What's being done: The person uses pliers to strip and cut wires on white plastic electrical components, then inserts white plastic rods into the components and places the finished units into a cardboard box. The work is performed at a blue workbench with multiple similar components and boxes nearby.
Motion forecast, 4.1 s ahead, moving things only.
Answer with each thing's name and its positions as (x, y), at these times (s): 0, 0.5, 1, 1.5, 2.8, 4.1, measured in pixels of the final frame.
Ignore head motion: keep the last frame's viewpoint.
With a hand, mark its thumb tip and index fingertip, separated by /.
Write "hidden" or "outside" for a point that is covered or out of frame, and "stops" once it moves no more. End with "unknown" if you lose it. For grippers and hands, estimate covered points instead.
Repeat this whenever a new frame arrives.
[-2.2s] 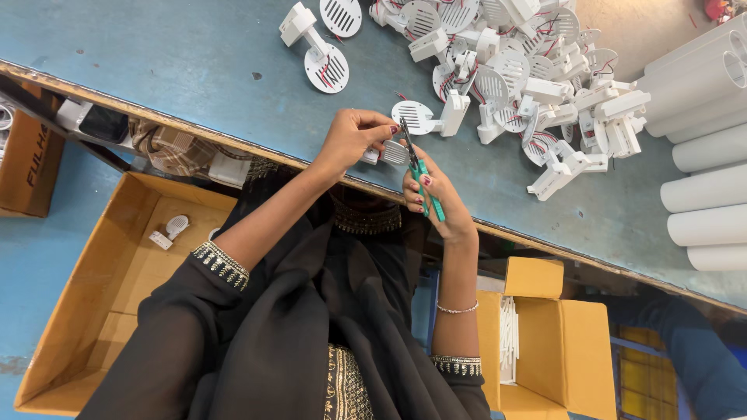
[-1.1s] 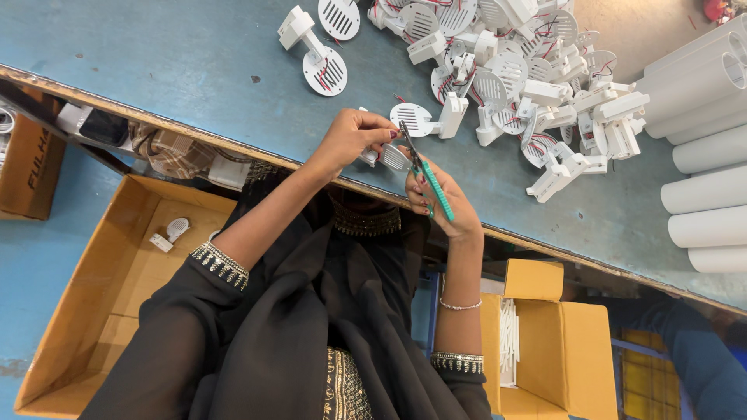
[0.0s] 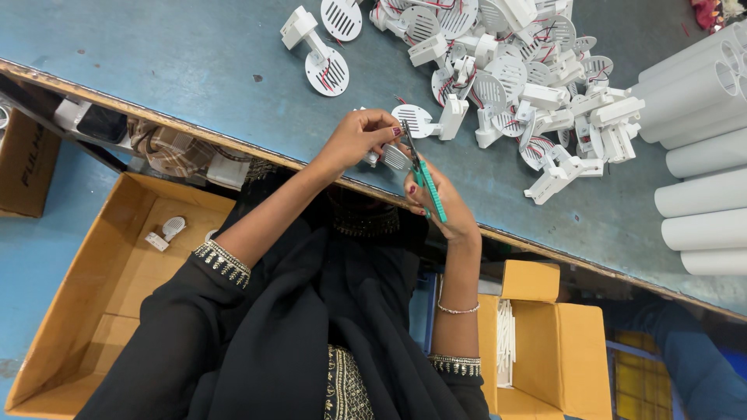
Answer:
green-handled wire stripper pliers: (421, 171) (422, 167) (423, 172) (424, 173) (464, 183) (476, 204)
white wired component with slotted disc: (388, 154) (387, 154) (388, 154) (389, 155) (217, 40) (217, 40)
white wired component with slotted disc: (430, 120) (430, 120) (430, 120) (430, 120) (430, 120) (398, 77)
left hand: (396, 130)/(400, 133) (397, 128)/(401, 133) (398, 129)/(401, 134) (399, 132)/(403, 134) (373, 108)/(373, 68) (423, 103)/(424, 99)
right hand: (405, 186)/(402, 146) (414, 182)/(404, 144) (443, 160)/(407, 147) (422, 182)/(407, 149) (447, 193)/(453, 162) (462, 205)/(465, 181)

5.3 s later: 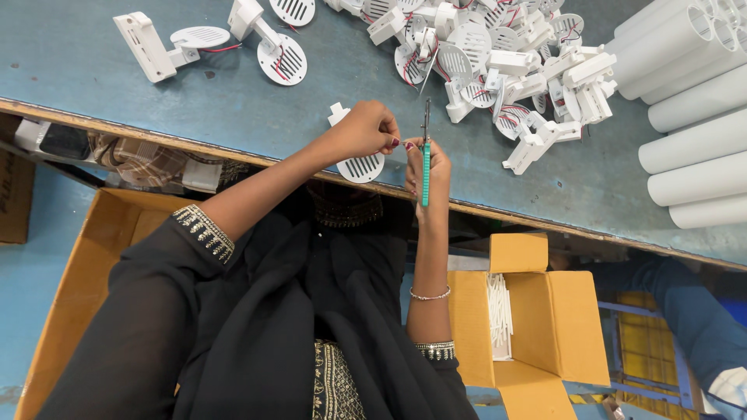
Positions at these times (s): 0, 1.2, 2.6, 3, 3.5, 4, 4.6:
green-handled wire stripper pliers: (426, 154) (408, 191) (405, 195) (404, 194) (403, 192) (408, 201) (447, 194)
white wired component with slotted disc: (354, 149) (346, 150) (343, 149) (342, 150) (342, 148) (341, 151) (312, 82)
left hand: (393, 142)/(392, 142) (385, 142)/(384, 152) (384, 150)/(385, 155) (382, 149)/(384, 153) (383, 149)/(385, 153) (383, 149)/(385, 154) (352, 60)/(349, 59)
right hand: (409, 143)/(405, 147) (387, 211)/(392, 169) (395, 197)/(384, 170) (388, 198)/(386, 167) (416, 195)/(384, 169) (402, 195)/(387, 178) (469, 184)/(433, 167)

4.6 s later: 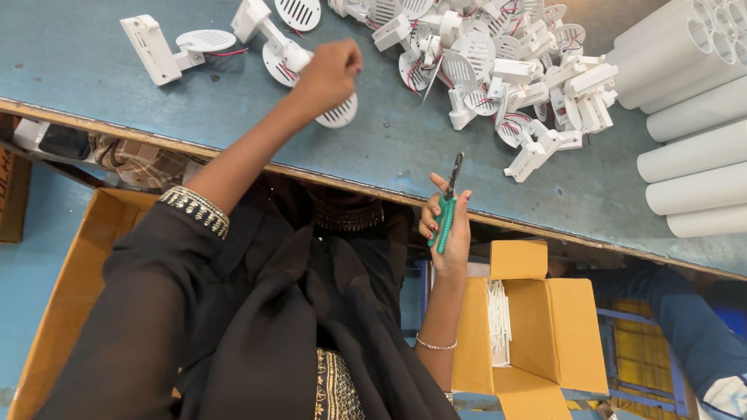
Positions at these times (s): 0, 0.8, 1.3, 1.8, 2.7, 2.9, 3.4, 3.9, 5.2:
green-handled wire stripper pliers: (448, 203) (488, 236) (494, 241) (480, 230) (413, 158) (413, 156) stops
white wired component with slotted disc: (317, 91) (312, 50) stops
white wired component with slotted disc: hidden hidden hidden (387, 55) (329, 147) (329, 151) (351, 155) stops
left hand: (356, 67)/(354, 66) (418, 11)/(419, 6) unknown
right hand: (470, 194)/(434, 176) (513, 228)/(479, 208) (519, 232)/(486, 213) (503, 220)/(469, 204) (382, 155)/(398, 153) (388, 149)/(390, 149) (397, 140)/(395, 143) stops

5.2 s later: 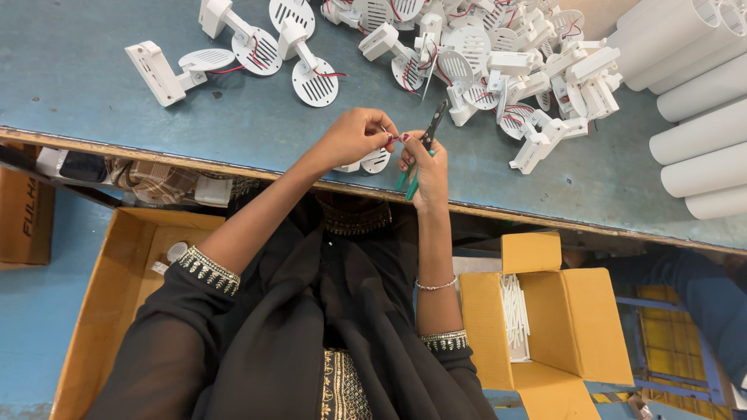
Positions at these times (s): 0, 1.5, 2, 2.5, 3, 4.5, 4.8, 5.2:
green-handled wire stripper pliers: (423, 147) (413, 205) (410, 202) (416, 199) (415, 198) (463, 170) (473, 157) (457, 175)
left hand: (388, 139)/(392, 138) (394, 155)/(392, 155) (394, 158)/(390, 157) (392, 161)/(392, 159) (392, 158)/(395, 159) stops
right hand: (407, 137)/(406, 138) (389, 219)/(399, 164) (394, 213)/(391, 164) (394, 203)/(390, 164) (405, 194)/(388, 163) (444, 188)/(446, 182) (467, 169)/(465, 163) (452, 185)/(443, 176)

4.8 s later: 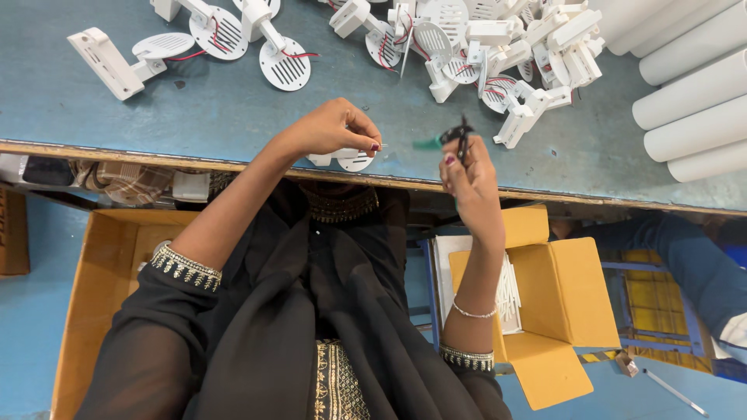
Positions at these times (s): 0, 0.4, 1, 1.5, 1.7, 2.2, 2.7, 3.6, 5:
green-handled wire stripper pliers: (454, 142) (440, 161) (408, 219) (411, 226) (410, 228) (401, 246) (423, 221) (390, 200) (399, 200)
white wired component with slotted disc: (341, 156) (346, 157) (356, 157) (365, 156) (362, 152) (353, 157) (350, 158) stops
right hand: (448, 156)/(447, 149) (436, 172)/(426, 163) (421, 204)/(420, 195) (403, 215)/(399, 201) (401, 234)/(400, 208) (404, 243)/(389, 224) (399, 216)/(378, 210) (365, 218)/(379, 166) (398, 197)/(379, 173)

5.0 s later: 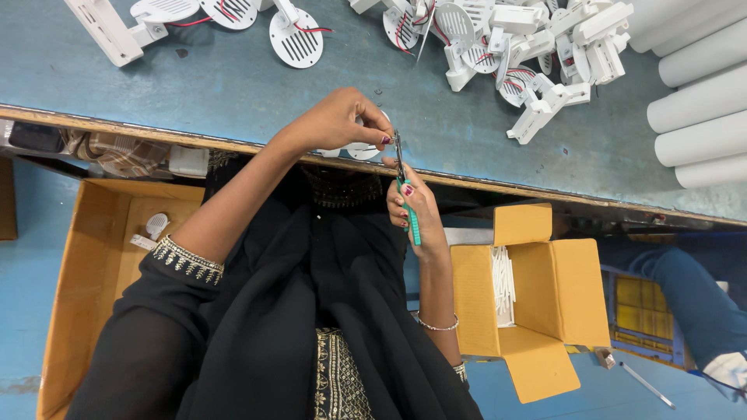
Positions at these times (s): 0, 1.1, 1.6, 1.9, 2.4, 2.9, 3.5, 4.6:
green-handled wire stripper pliers: (405, 189) (434, 195) (455, 209) (459, 202) (449, 198) (439, 196) (437, 186) (429, 144)
white wired component with slotted disc: (353, 142) (217, 35) stops
white wired component with slotted disc: outside outside outside outside (342, 75) (335, 69) (352, 88) (353, 107)
right hand: (405, 186)/(387, 158) (451, 183)/(418, 173) (471, 194)/(440, 186) (467, 193)/(447, 177) (437, 203)/(437, 178) (426, 202)/(424, 177) (423, 183)/(421, 165) (416, 133)/(416, 137)

